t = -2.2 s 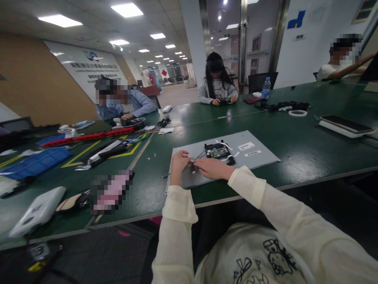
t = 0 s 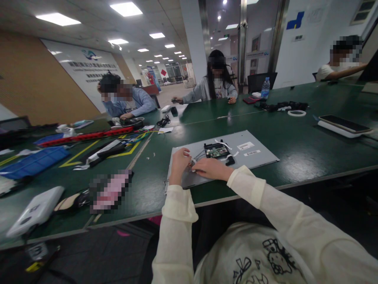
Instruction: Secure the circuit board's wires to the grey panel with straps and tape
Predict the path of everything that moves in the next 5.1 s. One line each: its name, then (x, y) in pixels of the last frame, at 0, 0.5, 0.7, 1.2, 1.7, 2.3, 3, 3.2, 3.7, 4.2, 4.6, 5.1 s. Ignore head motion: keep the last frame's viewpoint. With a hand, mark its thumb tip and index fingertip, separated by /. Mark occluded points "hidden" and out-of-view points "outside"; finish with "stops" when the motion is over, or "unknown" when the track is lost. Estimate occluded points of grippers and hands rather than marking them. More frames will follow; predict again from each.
grey panel: (222, 159) (222, 159) (222, 159) (222, 159) (222, 159) (222, 159) (228, 148) (241, 145) (269, 141) (269, 139) (276, 136) (292, 134)
circuit board with black bracket and wires: (216, 150) (216, 150) (216, 150) (216, 150) (216, 150) (216, 150) (225, 143) (234, 139) (260, 134) (262, 133) (269, 131) (284, 129)
white tape strip: (233, 155) (233, 155) (233, 155) (233, 155) (233, 155) (233, 155) (238, 150) (246, 146) (268, 144) hidden hidden hidden
left hand: (189, 158)/(190, 152) (189, 160)/(190, 154) (189, 160)/(190, 154) (190, 159)/(191, 153) (190, 159)/(192, 159) (190, 161)/(191, 159) (181, 151)/(183, 150) (182, 152)/(184, 152) (184, 154)/(186, 154) (188, 155)/(190, 155) stops
right hand: (198, 172)/(193, 172) (197, 177)/(191, 174) (197, 178)/(190, 173) (197, 179)/(191, 172) (199, 170)/(192, 166) (197, 181)/(189, 172) (199, 166)/(196, 158) (206, 153)/(205, 146) (229, 134)/(233, 130) (245, 144)/(238, 141) (249, 138)/(244, 136) (260, 133)/(257, 130)

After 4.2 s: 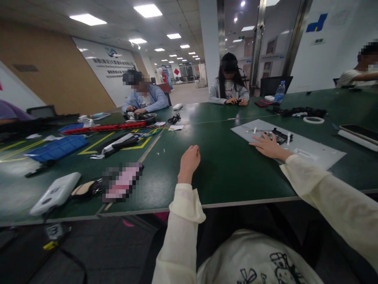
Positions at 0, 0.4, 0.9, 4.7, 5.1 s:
grey panel: (283, 144) (291, 141) (309, 141) (318, 142) (318, 142)
circuit board with black bracket and wires: (276, 137) (284, 136) (300, 135) (304, 132) (285, 133)
right hand: (257, 147)/(249, 144) (261, 141)/(256, 139) (273, 137)/(269, 134) (310, 132)/(317, 131) unknown

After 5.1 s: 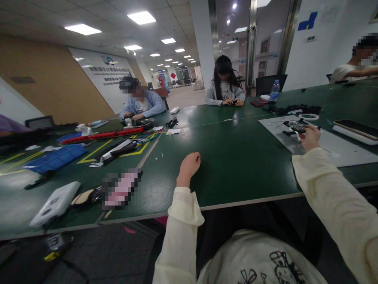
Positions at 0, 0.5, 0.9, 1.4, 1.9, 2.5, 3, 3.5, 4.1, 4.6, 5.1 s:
circuit board with black bracket and wires: (281, 132) (258, 134) (229, 152) stops
white tape strip: hidden (269, 142) (240, 160) (239, 160) (237, 159) (235, 149) (235, 147) (235, 146) (235, 145) (238, 145) (231, 139)
left hand: (198, 159)/(201, 160) (198, 157)/(200, 158) (207, 151)/(209, 149) (225, 149)/(224, 148) (222, 149)/(222, 149) (232, 145)/(232, 152) (232, 146)/(229, 153) (231, 146)/(228, 153) (230, 146)/(227, 152) (232, 145)/(230, 151) (225, 139)/(228, 146)

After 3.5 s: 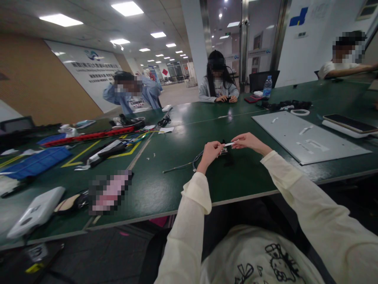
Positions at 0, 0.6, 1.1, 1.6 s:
white tape strip: (229, 144) (228, 143) (231, 143) (224, 137)
left hand: (225, 145)/(221, 152) (223, 144)/(220, 150) (225, 143)/(223, 150) (218, 138)/(221, 145)

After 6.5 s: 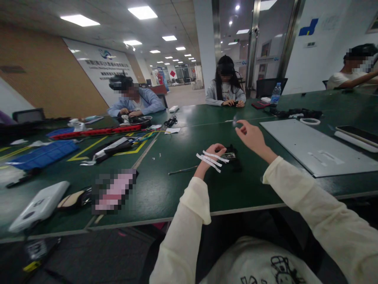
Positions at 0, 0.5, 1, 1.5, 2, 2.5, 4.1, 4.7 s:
grey panel: (314, 144) (314, 144) (300, 144) (262, 149) (240, 156) (233, 162) stops
circuit board with black bracket and wires: (228, 156) (226, 156) (226, 155) (224, 146) (222, 144) (223, 149) (225, 153) (226, 155)
white tape strip: (209, 163) (212, 167) (212, 165) (206, 160) (205, 160) (207, 162) hidden (178, 202)
white tape strip: (211, 159) (215, 164) (214, 162) (209, 157) (208, 156) (210, 159) hidden (178, 197)
white tape strip: (216, 156) (218, 163) (218, 162) (213, 156) (212, 155) (214, 158) hidden (182, 192)
left hand: (225, 149)/(225, 150) (227, 162)/(227, 154) (228, 161)/(226, 150) (226, 153)/(222, 140) (225, 149)/(221, 140) (226, 155)/(224, 146) unknown
right hand: (237, 130)/(237, 122) (276, 139)/(276, 137) (265, 141)/(263, 139) (239, 160)/(235, 156) (237, 183)/(225, 176) (250, 151)/(245, 153) (246, 151)/(245, 141) (233, 161)/(227, 148)

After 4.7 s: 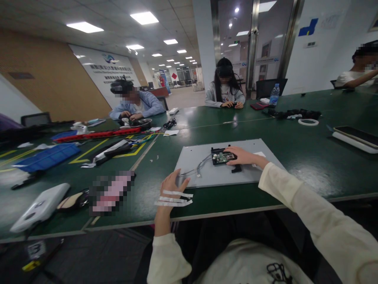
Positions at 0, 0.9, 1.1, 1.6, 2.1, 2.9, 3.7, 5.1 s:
white tape strip: (173, 204) (174, 207) (172, 210) (203, 168) (213, 166) (213, 166) (213, 169) (207, 164)
white tape strip: (174, 200) (174, 202) (171, 205) (206, 164) (216, 163) (215, 164) (216, 166) (206, 160)
white tape strip: (178, 194) (179, 196) (176, 199) (209, 160) (219, 161) (219, 163) (219, 165) (206, 155)
left hand: (188, 179)/(181, 171) (185, 183)/(183, 175) (185, 185)/(182, 177) (218, 151)/(216, 145) (229, 155)/(228, 150) (230, 158)/(229, 152) (229, 161)/(228, 154) (203, 142)/(208, 144)
right hand: (228, 164)/(223, 151) (231, 164)/(226, 151) (231, 165)/(226, 151) (230, 164)/(225, 151) (230, 164)/(226, 150) (231, 163)/(226, 151) (231, 166)/(225, 152) (222, 164)/(222, 166)

